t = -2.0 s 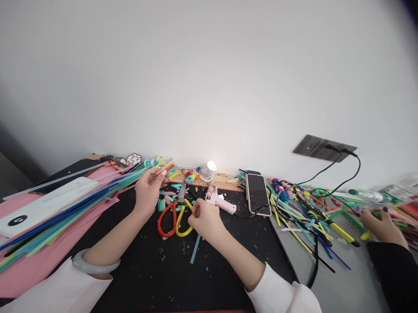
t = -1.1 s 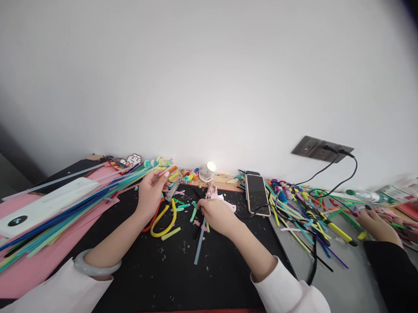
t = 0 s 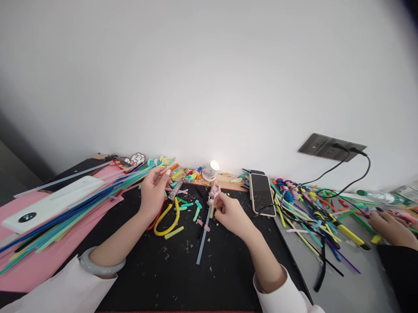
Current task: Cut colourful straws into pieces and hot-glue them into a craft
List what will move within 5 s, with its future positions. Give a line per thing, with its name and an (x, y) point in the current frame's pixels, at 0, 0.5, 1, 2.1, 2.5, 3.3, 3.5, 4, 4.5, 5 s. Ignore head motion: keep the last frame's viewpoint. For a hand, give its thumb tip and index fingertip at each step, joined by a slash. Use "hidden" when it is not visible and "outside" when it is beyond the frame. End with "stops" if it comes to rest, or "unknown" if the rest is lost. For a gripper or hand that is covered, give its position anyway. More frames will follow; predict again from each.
pink hot glue gun: (215, 195) (216, 197) (217, 197) (229, 189) (217, 201) stops
orange and green glued straw pieces: (172, 168) (161, 169) (142, 166) (183, 179) (183, 181) (193, 189) (197, 195) (200, 203) (196, 211) (194, 192)
short yellow straw piece: (212, 211) (203, 213) (203, 213) (203, 213) (203, 213) (208, 201) (212, 198) (209, 198) (207, 207) (212, 197)
short pink straw piece: (203, 224) (203, 224) (203, 224) (203, 224) (203, 224) (197, 206) (205, 213) stops
left hand: (170, 171)/(168, 170) (156, 166)/(157, 171) (135, 163)/(136, 166) (180, 178)/(177, 177) (181, 179)/(177, 180) (189, 188)/(186, 186) (196, 194)/(193, 192) (199, 200)/(198, 200) (194, 204)/(195, 207) (193, 194)/(197, 188)
right hand: (221, 213)/(215, 210) (226, 201)/(220, 195) (222, 208)/(224, 195) (228, 195)/(228, 187) (232, 210)/(223, 199) (210, 202)/(207, 202) (212, 199)/(211, 198) (212, 204)/(207, 195) (212, 214)/(204, 192) (211, 200)/(211, 197)

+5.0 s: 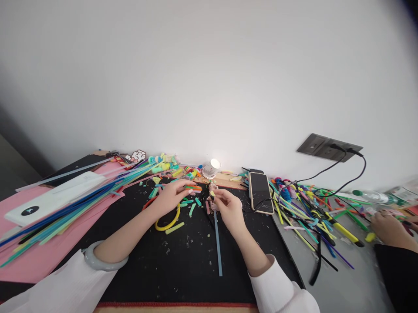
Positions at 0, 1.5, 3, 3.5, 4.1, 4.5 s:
pink hot glue gun: (216, 197) (217, 198) (221, 194) stops
short yellow straw piece: (212, 194) (202, 189) (196, 184) stops
left hand: (194, 190)/(198, 185) (193, 188)/(196, 193) (187, 186)/(193, 188) stops
right hand: (211, 197)/(211, 194) (227, 201)/(224, 190) (212, 198)/(215, 207) (212, 198)/(216, 205) (215, 196)/(217, 206) (217, 197)/(215, 200)

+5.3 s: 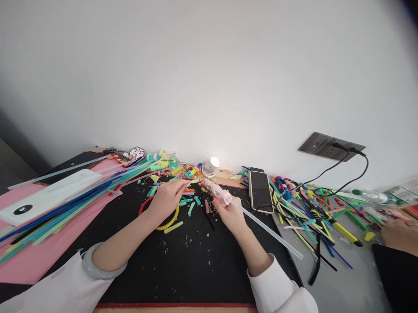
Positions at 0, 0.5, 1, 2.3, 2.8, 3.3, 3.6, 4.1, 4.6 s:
short yellow straw piece: (194, 181) (196, 181) (195, 180) (194, 177) (198, 180) (201, 184) (202, 187) (204, 189) (201, 181)
short pink straw piece: (207, 206) (207, 206) (207, 206) (207, 206) (207, 204) (211, 190) (212, 190) (207, 194) (204, 197)
left hand: (187, 184)/(190, 185) (187, 184)/(192, 185) (187, 184)/(191, 185) (184, 181)/(188, 181) (186, 182)/(192, 184) (188, 184)/(193, 187) (191, 186)/(196, 190) (192, 187)/(198, 190) (196, 180)/(192, 187)
right hand: (214, 198)/(211, 198) (211, 201)/(210, 205) (216, 197)/(215, 200) (234, 203)/(228, 186) (210, 201)/(210, 203) (217, 194)/(213, 195) (216, 192)/(212, 191) (214, 190)/(212, 195) (211, 192)/(210, 198)

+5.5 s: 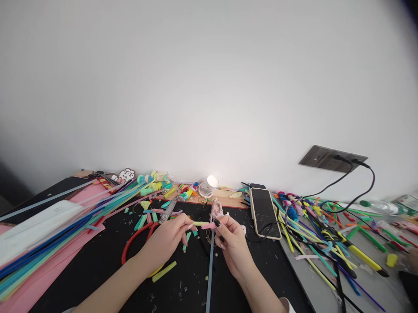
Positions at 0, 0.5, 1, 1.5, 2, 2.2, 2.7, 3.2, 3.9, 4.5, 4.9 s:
short yellow straw piece: (200, 223) (204, 228) (206, 230) (204, 229) (204, 228) (204, 228) (205, 232) (206, 233) (205, 232) (204, 232) (201, 235)
short pink straw piece: (208, 226) (206, 226) (205, 225) (204, 226) (204, 225) (205, 223) (205, 228) (206, 231) (205, 229) (204, 229) (201, 232)
left hand: (188, 223)/(190, 233) (192, 227)/(197, 238) (195, 228)/(196, 239) (194, 227)/(196, 238) (193, 226)/(194, 236) (194, 225)/(194, 235) (196, 228)/(194, 237) (197, 230)/(195, 239) (196, 228)/(194, 239) (194, 233)/(198, 233) (192, 232)/(199, 240)
right hand: (217, 220)/(220, 232) (215, 220)/(219, 231) (214, 220)/(219, 231) (212, 223)/(215, 230) (212, 222)/(214, 230) (217, 218)/(211, 222) (206, 233)/(200, 228) (205, 233)/(201, 232) (208, 230)/(203, 230) (208, 230)/(203, 233) (206, 232)/(201, 235)

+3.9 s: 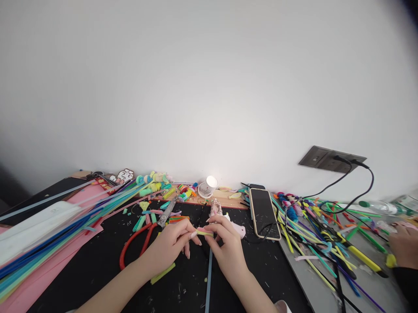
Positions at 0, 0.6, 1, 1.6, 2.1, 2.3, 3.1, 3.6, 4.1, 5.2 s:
pink hot glue gun: (218, 212) (218, 212) (218, 212) (218, 212) (217, 219) (218, 221) (216, 226) (217, 225) (219, 223) (215, 222)
short yellow straw piece: (204, 233) (203, 233) (201, 237) (203, 235) (192, 213) (191, 212) (192, 213) (192, 212) (191, 212) (189, 208)
short pink straw piece: (204, 230) (203, 230) (201, 234) (203, 232) (192, 210) (191, 209) (192, 210) (192, 210) (191, 210) (188, 206)
left hand: (195, 229)/(193, 240) (193, 234)/(197, 235) (191, 233)/(198, 241) (191, 232)/(198, 240) (179, 218)/(185, 217) (178, 217)/(184, 217) (179, 216)/(185, 218) (179, 217)/(185, 218) (178, 217)/(185, 217) (177, 215)/(182, 216)
right hand: (207, 231)/(202, 231) (207, 232)/(203, 235) (205, 233)/(200, 236) (207, 232)/(201, 234) (230, 231)/(226, 212) (227, 232)/(223, 216) (213, 233)/(209, 235) unknown

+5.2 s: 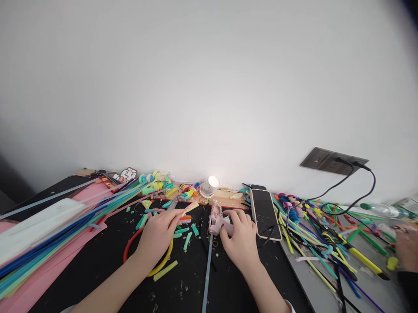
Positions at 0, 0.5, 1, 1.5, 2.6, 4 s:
short yellow straw piece: (191, 207) (192, 208) (197, 216) (203, 229) (204, 227) (203, 234)
short pink straw piece: (191, 205) (192, 206) (197, 213) (203, 225) (204, 226) (203, 232)
short yellow-green straw piece: (165, 270) (167, 284) (199, 228) (207, 220) (205, 223) (202, 231)
left hand: (180, 213)/(184, 215) (180, 213)/(185, 215) (185, 218)/(191, 220) (190, 226)/(196, 231) (194, 226)/(194, 235) (192, 230)/(199, 237)
right hand: (225, 227)/(223, 216) (175, 276)/(174, 274) (211, 230)/(206, 231) (219, 223)/(217, 225) (212, 231)/(209, 220) (210, 230)/(203, 233)

